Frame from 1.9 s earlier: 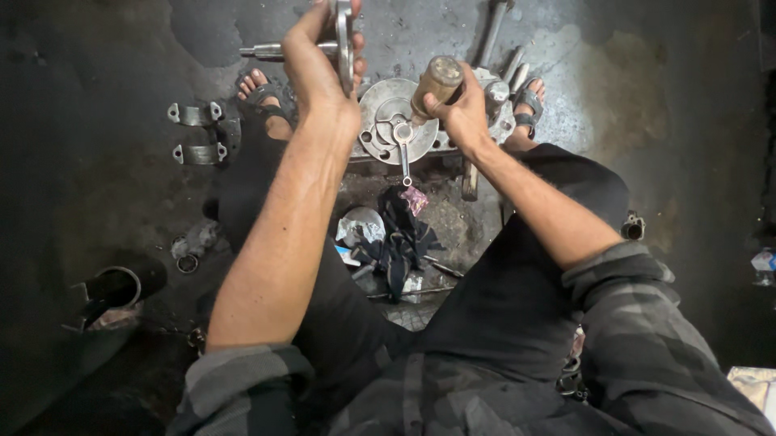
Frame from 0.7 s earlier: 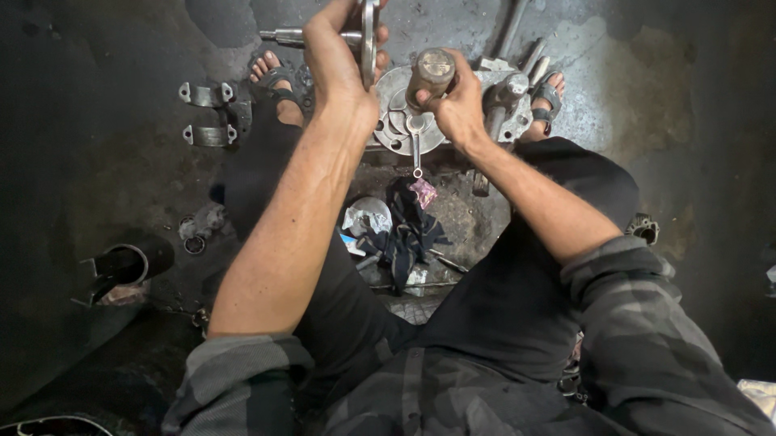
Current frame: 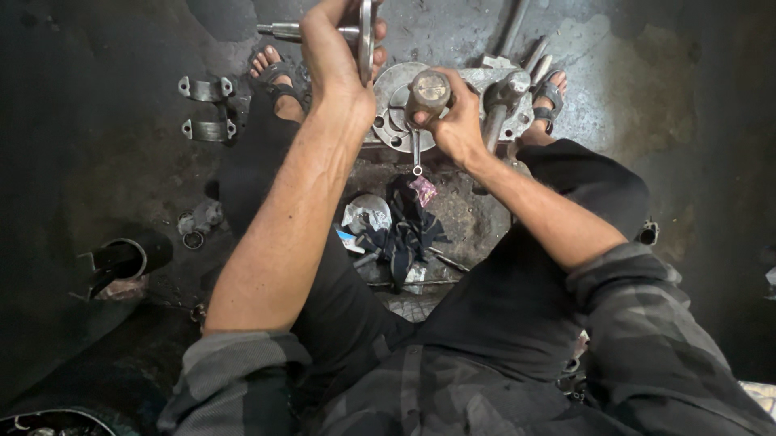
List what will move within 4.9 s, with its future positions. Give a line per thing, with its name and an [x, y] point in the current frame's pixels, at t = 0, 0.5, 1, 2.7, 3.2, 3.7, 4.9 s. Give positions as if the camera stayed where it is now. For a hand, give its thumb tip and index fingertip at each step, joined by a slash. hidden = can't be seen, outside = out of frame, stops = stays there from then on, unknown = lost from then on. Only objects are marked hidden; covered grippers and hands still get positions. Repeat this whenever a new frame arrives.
steel crankshaft half with stepped shaft: [364, 36] [368, 37] [364, 34] [416, 69] [450, 120] [433, 79] [419, 99]
small brownish oil bottle: [427, 96] [434, 96] [438, 91] [604, 164] stops
flat steel ruler: hidden hidden outside outside [467, 113] [487, 91] [462, 92]
left hand: outside/[364, 3] outside outside [432, 17]/[425, 18] [468, 112]/[471, 94] [442, 55]/[431, 63] [435, 98]/[400, 75]
right hand: [413, 116]/[425, 76] [419, 115]/[432, 77] [422, 107]/[440, 66] unknown

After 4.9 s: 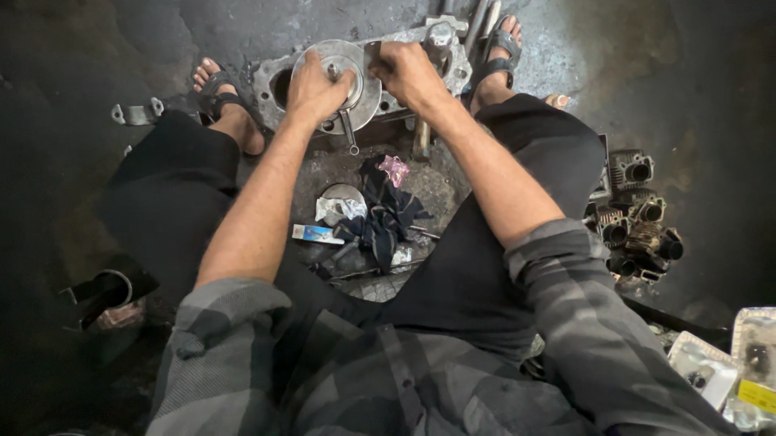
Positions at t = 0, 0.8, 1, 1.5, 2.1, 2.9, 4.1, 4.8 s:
left hand: [352, 71]/[315, 56] [348, 73]/[324, 53] [347, 72]/[327, 51] [346, 74]/[328, 55] [345, 73]/[329, 55] [345, 73]/[326, 53] [346, 73]/[327, 54] [329, 91]/[318, 39]

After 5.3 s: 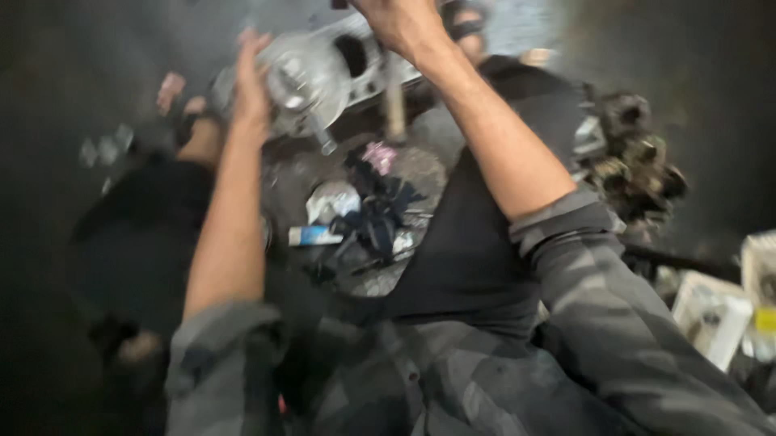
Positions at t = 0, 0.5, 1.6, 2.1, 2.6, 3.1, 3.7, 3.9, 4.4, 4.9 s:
steel crankshaft half with stepped shaft: [295, 78] [295, 78] [295, 78] [295, 78] [287, 62] stops
flat steel ruler: [549, 115] outside hidden hidden hidden hidden hidden hidden hidden hidden
heavy hammer with wooden handle: [396, 32] [396, 32] [395, 12] [349, 64] [324, 80] [311, 94] [314, 86] [331, 71] [339, 56] outside
left hand: [253, 40]/[267, 29] [236, 52]/[258, 64] [232, 2]/[256, 4] [236, 8]/[266, 13] [245, 2]/[266, 10] [286, 35]/[287, 27] [283, 37]/[284, 25] [284, 38]/[284, 28] [279, 31]/[281, 23] [222, 22]/[288, 25]

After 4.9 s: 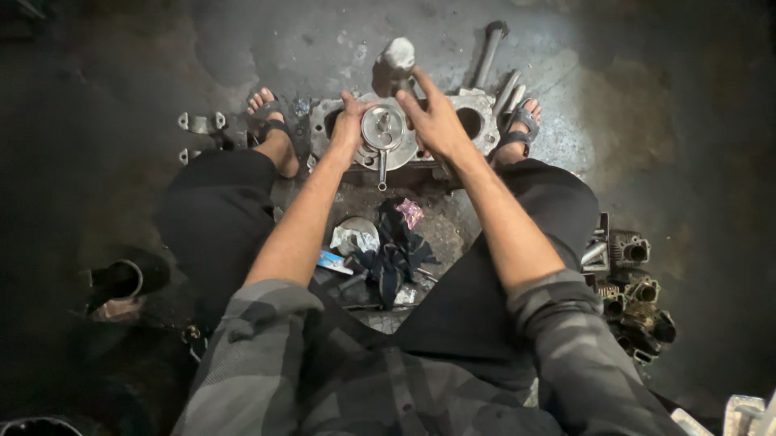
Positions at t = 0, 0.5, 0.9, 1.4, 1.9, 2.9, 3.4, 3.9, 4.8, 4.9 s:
steel crankshaft half with stepped shaft: [382, 126] [382, 128] [382, 129] [386, 130] [383, 130] [382, 130] [386, 125] [318, 38] [437, 97] [435, 94]
crankshaft half with connecting rod: [382, 142] [382, 142] [382, 142] [382, 142] [382, 142] [382, 142] [385, 139] [356, 38] [473, 108] [472, 105]
heavy hammer with wooden handle: [394, 67] [394, 77] [391, 80] [431, 123] [413, 134] [388, 77] [479, 102] [474, 116] stops
left hand: [346, 80]/[387, 97] [355, 81]/[384, 99] [362, 85]/[384, 97] [379, 102]/[375, 97] [372, 107]/[374, 101] [353, 81]/[377, 86] [395, 115]/[391, 101] [285, 16]/outside [421, 69]/[453, 50] [419, 67]/[449, 50]
right hand: [398, 96]/[412, 65] [398, 108]/[413, 80] [393, 110]/[407, 81] [426, 154]/[445, 124] [414, 162]/[432, 135] [392, 108]/[404, 81] [463, 125]/[483, 114] [436, 129]/[451, 116] [485, 100]/[449, 88] [483, 101]/[450, 85]

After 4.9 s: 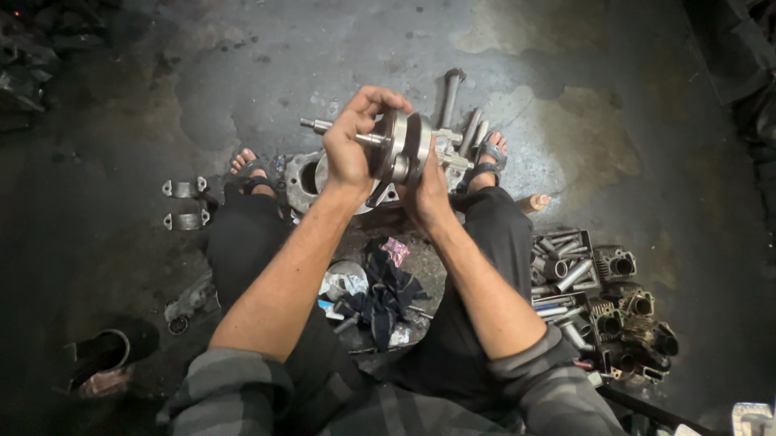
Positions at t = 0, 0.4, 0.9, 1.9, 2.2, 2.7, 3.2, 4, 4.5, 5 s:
steel crankshaft half with stepped shaft: [389, 143] [380, 141] [355, 161] [348, 179] [337, 178] [349, 180] [349, 180] [349, 180] [349, 180] [357, 179]
crankshaft half with connecting rod: [418, 150] [404, 147] [366, 153] [350, 176] [337, 175] [348, 177] [348, 177] [348, 177] [348, 177] [354, 175]
short cylindrical steel punch: hidden hidden hidden hidden hidden hidden hidden [548, 211] [432, 192] [415, 204]
left hand: [367, 123]/[392, 106] [363, 117]/[389, 103] [326, 141]/[304, 149] [375, 192]/[319, 155] [325, 203]/[311, 177] [285, 201]/[286, 189] [249, 208]/[245, 202] [477, 231]/[501, 161] [333, 190]/[328, 142] [365, 203]/[337, 161]
right hand: [434, 144]/[404, 134] [423, 135]/[387, 127] [361, 140]/[358, 133] [511, 269]/[519, 256] [502, 327]/[508, 330] [557, 353]/[555, 352] [512, 343]/[556, 353] [563, 216]/[544, 201] [426, 196]/[430, 190] [413, 212]/[418, 197]

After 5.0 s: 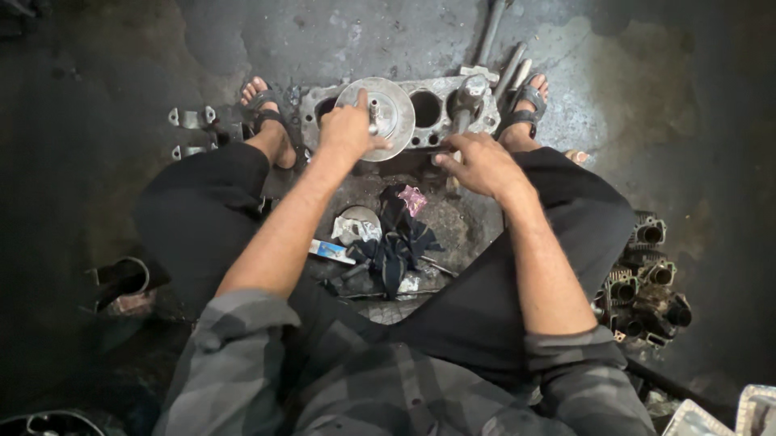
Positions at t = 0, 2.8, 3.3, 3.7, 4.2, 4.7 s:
short cylindrical steel punch: [441, 153] hidden hidden hidden [446, 38] [396, 80]
right hand: [439, 161]/[445, 145] [563, 302]/[580, 305] [552, 300]/[577, 313] [626, 300]/[623, 295] [591, 55]/[610, 38] [457, 136]/[469, 125]

